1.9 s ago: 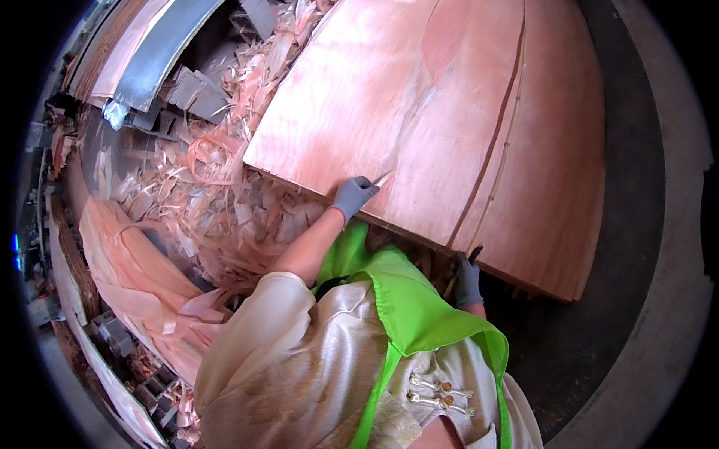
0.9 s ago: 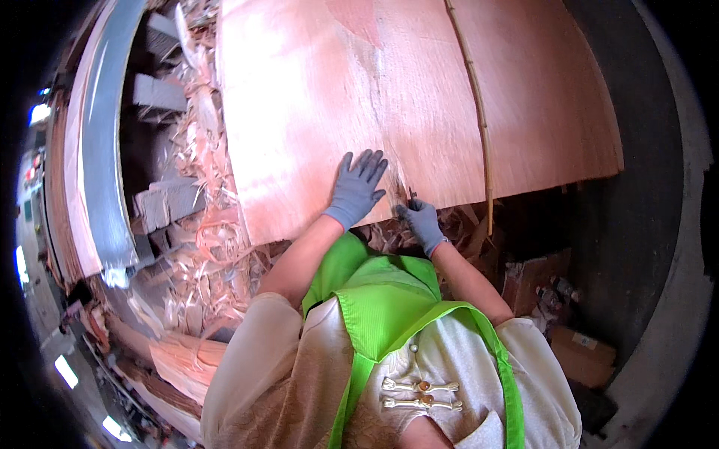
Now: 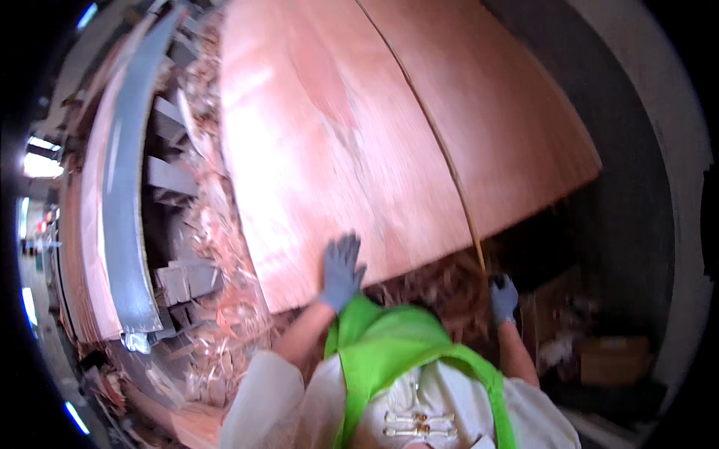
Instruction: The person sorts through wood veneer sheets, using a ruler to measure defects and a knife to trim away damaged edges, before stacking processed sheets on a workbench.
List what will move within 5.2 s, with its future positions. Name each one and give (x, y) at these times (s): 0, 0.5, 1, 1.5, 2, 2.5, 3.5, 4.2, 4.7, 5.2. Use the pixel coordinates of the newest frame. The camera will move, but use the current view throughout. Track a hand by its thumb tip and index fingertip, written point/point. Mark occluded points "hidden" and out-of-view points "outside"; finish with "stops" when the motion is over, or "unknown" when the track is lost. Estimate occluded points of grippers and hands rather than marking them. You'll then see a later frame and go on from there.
long thin bamboo stick: (435, 132) (421, 83) (370, 96) (243, 167) (102, 250) (78, 323) (78, 363) (63, 319) (99, 339) hidden
small dark-handled knife: (498, 281) (470, 241) (467, 269) (363, 266) (180, 277) (148, 292) (117, 307) hidden hidden hidden
large pink veneer sheet with a hole: (99, 191) (99, 191) (99, 191) (99, 191) (99, 191) (99, 191) (87, 291) (73, 293) (75, 272) (74, 271)
left hand: (364, 266)/(357, 239) (347, 352)/(330, 343) (315, 358)/(302, 351) (267, 409)/(258, 409) (235, 418)/(230, 419) (149, 379)/(150, 371) (139, 392)/(140, 388) (116, 355)/(116, 352) (121, 333)/(122, 329) (124, 339)/(126, 336)
right hand: (492, 281)/(500, 275) (467, 243)/(470, 240) (457, 271)/(456, 271) (354, 270)/(359, 278) (179, 283)/(185, 288) (140, 344)/(145, 347) (117, 311)/(121, 314) (90, 315)/(91, 314) (92, 311)/(94, 308) (95, 309)/(98, 307)

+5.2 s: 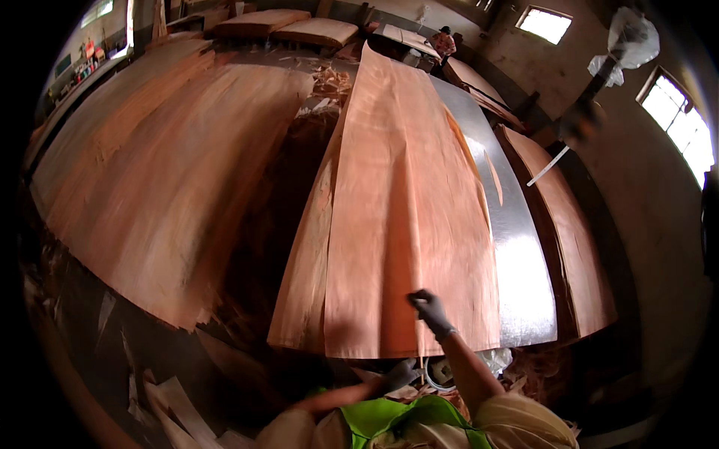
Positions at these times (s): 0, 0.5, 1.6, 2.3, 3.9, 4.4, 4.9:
small dark-handled knife: hidden hidden (584, 331) (583, 308) hidden hidden hidden
large pink veneer sheet with a hole: (404, 191) (386, 223) (517, 284) (544, 261) (556, 240) (565, 247) (565, 246)
left hand: (421, 373)/(415, 370) (422, 377)/(426, 379) (298, 403)/(305, 384) (408, 340)/(407, 330) (475, 318)/(469, 317) (488, 325)/(478, 325) (487, 329)/(477, 323)
right hand: (409, 297)/(408, 297) (446, 319)/(448, 322) (572, 338)/(570, 339) (576, 313)/(575, 313) (542, 337)/(543, 338) (552, 334)/(553, 336) (542, 332)/(542, 334)

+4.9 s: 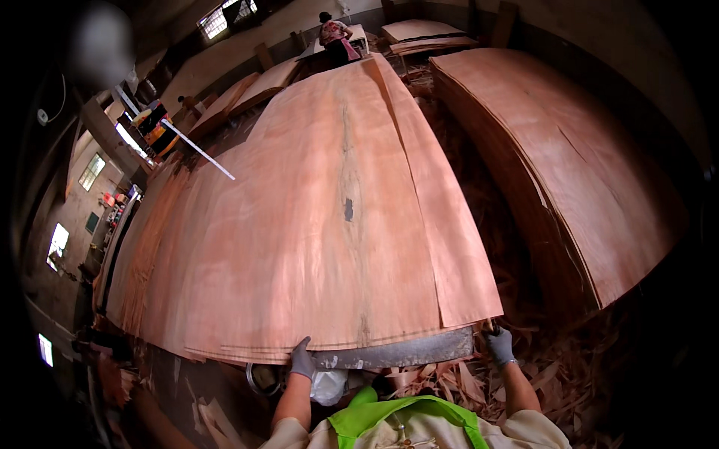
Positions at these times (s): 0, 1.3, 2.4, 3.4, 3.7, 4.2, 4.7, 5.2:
long thin bamboo stick: (491, 324) (289, 270) hidden hidden hidden hidden hidden hidden
small dark-handled knife: hidden hidden outside hidden hidden hidden outside (614, 391)
large pink veneer sheet with a hole: (339, 213) (475, 243) stops
long narrow veneer strip: hidden hidden outside outside hidden outside (643, 374) (637, 236)
left hand: (311, 344)/(309, 337) (304, 309)/(300, 296) (503, 356)/(510, 342) outside unknown
right hand: (484, 332)/(485, 334) (390, 424)/(396, 418) outside unknown

